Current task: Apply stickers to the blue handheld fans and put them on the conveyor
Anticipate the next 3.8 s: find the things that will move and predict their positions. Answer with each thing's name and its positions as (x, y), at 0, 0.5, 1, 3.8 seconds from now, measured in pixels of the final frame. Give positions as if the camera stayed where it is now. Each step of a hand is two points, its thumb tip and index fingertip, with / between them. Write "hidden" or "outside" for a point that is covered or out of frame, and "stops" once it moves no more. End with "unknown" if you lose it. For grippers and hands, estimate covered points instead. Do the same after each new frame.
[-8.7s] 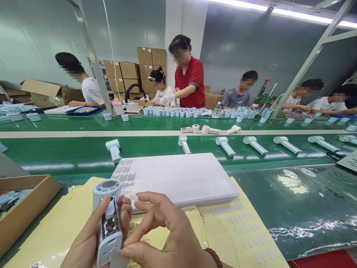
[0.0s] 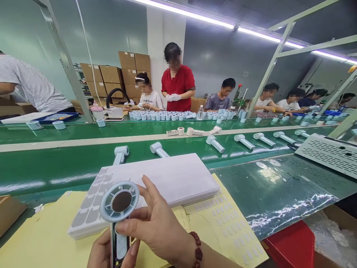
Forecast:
light blue handheld fan: (119, 220) (114, 223) (83, 238) (102, 231)
right hand: (104, 250)/(141, 178) (95, 260)/(141, 177) (95, 267)/(119, 204) outside/(107, 266)

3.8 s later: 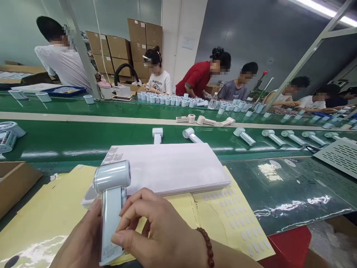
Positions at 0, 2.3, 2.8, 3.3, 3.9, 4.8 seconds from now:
light blue handheld fan: (113, 207) (113, 131) stops
light blue handheld fan: (9, 137) hidden hidden (76, 190) (88, 216) (94, 221)
gray sticker: hidden (110, 153) (110, 149) (109, 181) (88, 260) hidden
right hand: (106, 248)/(120, 243) (112, 154)/(108, 144) (111, 146)/(117, 135) (99, 177)/(116, 144) outside/(103, 197) outside/(107, 181)

